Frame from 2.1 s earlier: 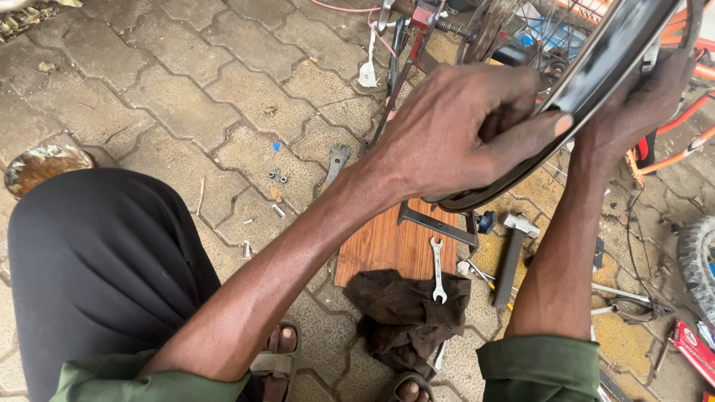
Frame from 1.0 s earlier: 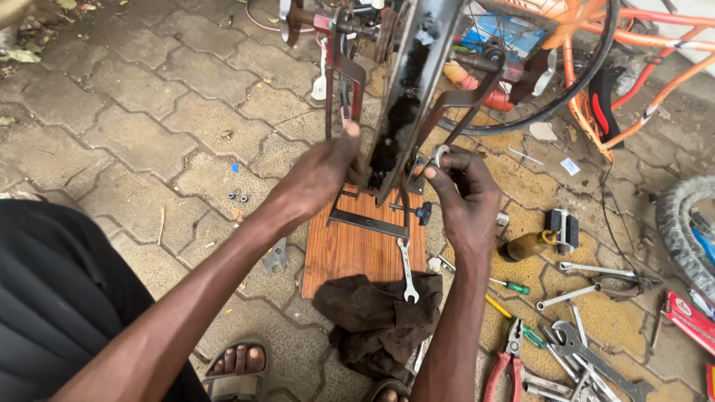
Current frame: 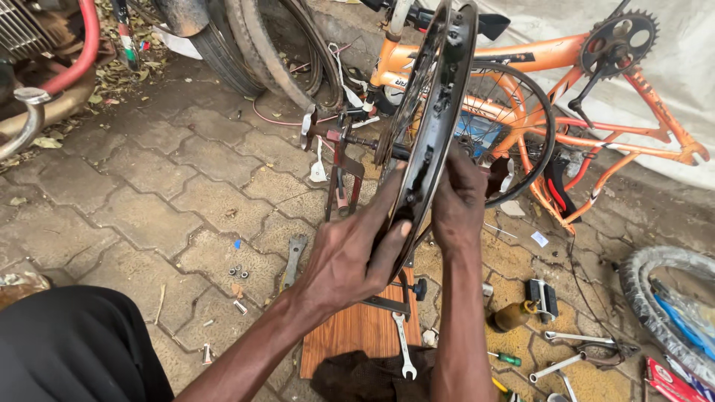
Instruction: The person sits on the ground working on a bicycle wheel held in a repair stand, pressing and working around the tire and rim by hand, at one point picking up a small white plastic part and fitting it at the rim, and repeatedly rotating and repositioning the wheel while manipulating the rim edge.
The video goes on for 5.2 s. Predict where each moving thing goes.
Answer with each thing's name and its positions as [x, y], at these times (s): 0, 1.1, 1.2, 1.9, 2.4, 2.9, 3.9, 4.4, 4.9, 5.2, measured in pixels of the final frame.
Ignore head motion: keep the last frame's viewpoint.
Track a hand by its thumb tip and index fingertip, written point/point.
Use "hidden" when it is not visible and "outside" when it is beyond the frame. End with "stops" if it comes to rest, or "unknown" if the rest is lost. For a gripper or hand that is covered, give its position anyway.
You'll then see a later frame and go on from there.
black bicycle wheel rim with spokes: [430, 145] [425, 134] [422, 130] [418, 125] [414, 127] [415, 128] [408, 126] [406, 126] [410, 124] [410, 121]
left hand: [391, 219]/[391, 167] [405, 202]/[402, 144] [412, 187]/[405, 128] [404, 196]/[396, 140] [399, 200]/[390, 144] [394, 203]/[391, 149] [399, 193]/[391, 139] [397, 196]/[390, 144] [405, 186]/[388, 131] [398, 191]/[392, 134]
right hand: [434, 157]/[427, 145] [433, 145]/[443, 137] [438, 139]/[448, 136] [435, 117]/[428, 108] [404, 110]/[436, 138] [423, 135]/[435, 135] [439, 108]/[424, 103] [404, 107]/[434, 135] [443, 132]/[458, 128] [432, 139]/[422, 126]

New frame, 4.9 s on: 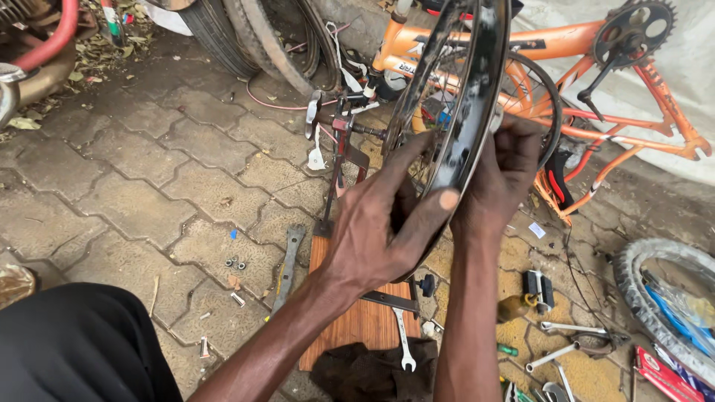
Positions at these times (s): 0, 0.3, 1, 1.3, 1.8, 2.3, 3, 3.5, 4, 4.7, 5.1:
black bicycle wheel rim with spokes: [449, 125] [450, 122] [446, 125] [449, 131] [435, 157] [428, 171] [425, 173] [421, 178] [424, 166] [421, 172] [430, 165]
small round silver spoke key: [495, 118] hidden hidden hidden [518, 139] [520, 136] [514, 138] stops
left hand: [440, 197]/[421, 132] [432, 203]/[427, 137] [429, 203]/[427, 153] [436, 210]/[427, 157] [332, 170]/[359, 207] [419, 209]/[394, 209] [431, 221]/[385, 226] [419, 220]/[407, 186] [350, 180]/[371, 228] [420, 222]/[386, 224] [420, 230]/[381, 239]
right hand: [476, 132]/[495, 128] [463, 139]/[452, 124] [438, 134]/[464, 147] [460, 149]/[469, 153] [508, 136]/[515, 145] [507, 135]/[518, 141] [504, 140]/[511, 140] [501, 145]/[505, 149] [502, 143]/[508, 148] [503, 140]/[508, 153] [505, 143]/[510, 154]

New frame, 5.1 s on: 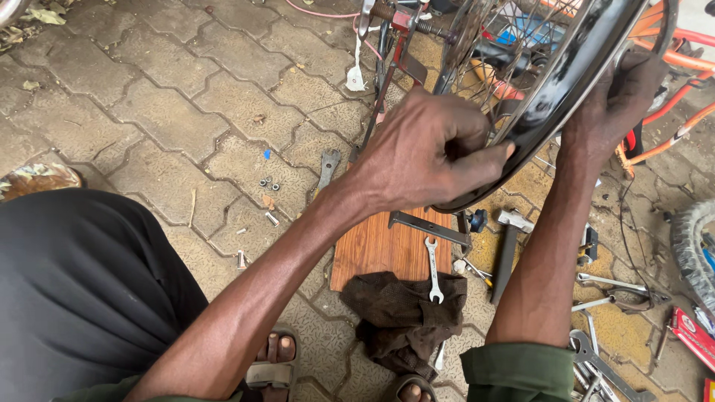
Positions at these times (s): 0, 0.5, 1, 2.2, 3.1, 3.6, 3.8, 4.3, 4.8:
black bicycle wheel rim with spokes: [534, 67] [540, 61] [551, 67] [583, 38] [566, 14] [578, 19] [579, 19] [578, 14] [575, 8]
small round silver spoke key: [620, 54] [619, 55] [616, 127] hidden hidden hidden [624, 21] hidden hidden
left hand: [503, 151]/[451, 160] [518, 138]/[476, 143] [514, 133]/[502, 143] [511, 135]/[528, 44] [510, 121]/[530, 27] [522, 112]/[552, 14] [550, 90]/outside [523, 123]/[537, 33] [524, 116]/[540, 25]
right hand: [607, 58]/[608, 73] [606, 55]/[606, 72] [595, 128]/[591, 127] [563, 63]/[544, 35] [558, 5]/[598, 60] [565, 45]/[580, 34] [602, 44]/[631, 37] outside [580, 5]/outside

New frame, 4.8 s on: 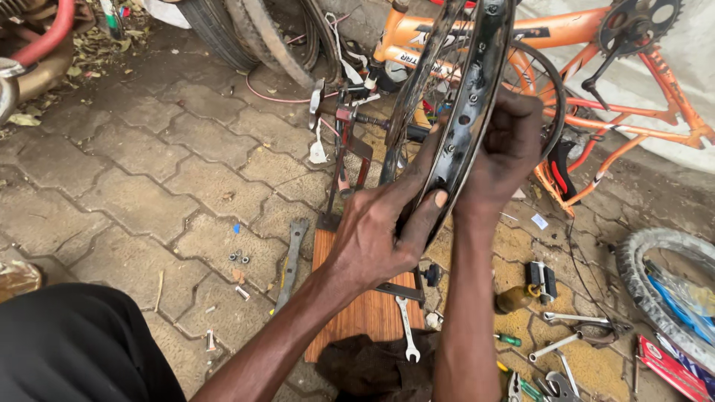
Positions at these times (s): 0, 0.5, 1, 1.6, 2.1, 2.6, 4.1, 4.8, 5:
black bicycle wheel rim with spokes: [449, 117] [452, 115] [452, 113] [455, 115] [452, 118] [455, 117] [442, 152] [447, 146] [447, 146]
metal axle clamp handwheel: [527, 160] [527, 160] [527, 160] [527, 160] [527, 160] [527, 160] hidden [511, 160] [511, 160]
left hand: [431, 194]/[428, 129] [435, 191]/[432, 130] [432, 196]/[436, 143] [446, 201]/[427, 126] [436, 193]/[432, 124] [437, 194]/[433, 135] [431, 212]/[397, 213] unknown
right hand: [457, 112]/[489, 102] [455, 65]/[492, 92] [466, 105]/[489, 111] [471, 132]/[492, 113] [450, 125]/[474, 102] [464, 115]/[471, 119] [511, 134]/[522, 136] [517, 114]/[514, 128] [514, 116]/[514, 133]

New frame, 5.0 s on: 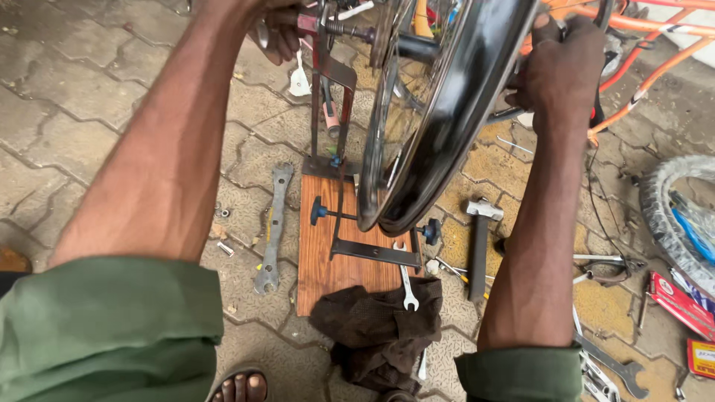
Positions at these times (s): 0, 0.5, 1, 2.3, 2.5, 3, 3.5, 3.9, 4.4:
small round silver spoke key: [562, 27] [587, 41] [564, 23] [563, 22] [563, 22] [567, 17] [572, 12] [584, 27] hidden
metal axle clamp handwheel: [265, 25] [274, 22] hidden [283, 15] [280, 16] [274, 18] hidden hidden hidden
left hand: outside/[293, 28] outside outside/[292, 10] outside outside outside outside outside outside/[297, 13]
right hand: [544, 18]/[542, 44] [571, 37]/[582, 28] [543, 32]/[555, 34] [523, 47]/[530, 59] [533, 23]/[553, 28] [516, 52]/[527, 58] [549, 10]/[569, 11] [546, 24]/[575, 6] [544, 13]/[548, 26]

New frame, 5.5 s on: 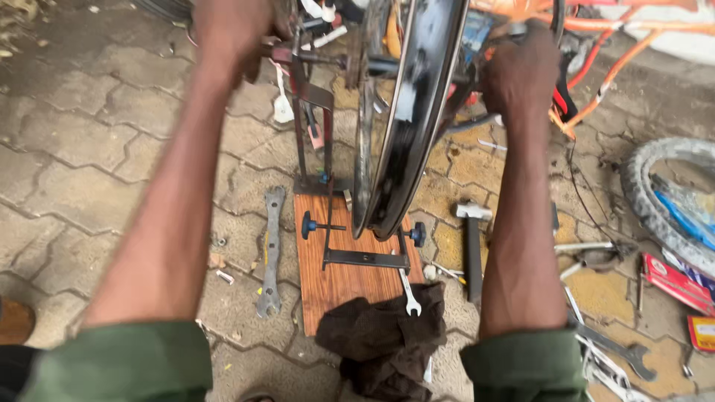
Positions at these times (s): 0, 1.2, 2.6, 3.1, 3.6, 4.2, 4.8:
black bicycle wheel rim with spokes: [404, 84] [404, 84] [404, 84] [404, 84] [408, 121] [413, 185] [403, 174]
small round silver spoke key: [516, 30] [529, 37] [519, 32] [509, 186] [461, 221] [468, 218] [472, 218]
metal axle clamp handwheel: [246, 49] [262, 44] hidden hidden hidden hidden hidden
metal axle clamp handwheel: [495, 80] [500, 72] [509, 82] [516, 110] stops
left hand: outside/[260, 7] outside/[264, 18] outside/[273, 19] [263, 12]/[263, 27] unknown
right hand: [507, 25]/[511, 34] [519, 20]/[526, 27] [514, 29]/[522, 30] [496, 184]/[495, 177] [462, 221]/[448, 226] [458, 222]/[443, 228] [462, 219]/[452, 227]

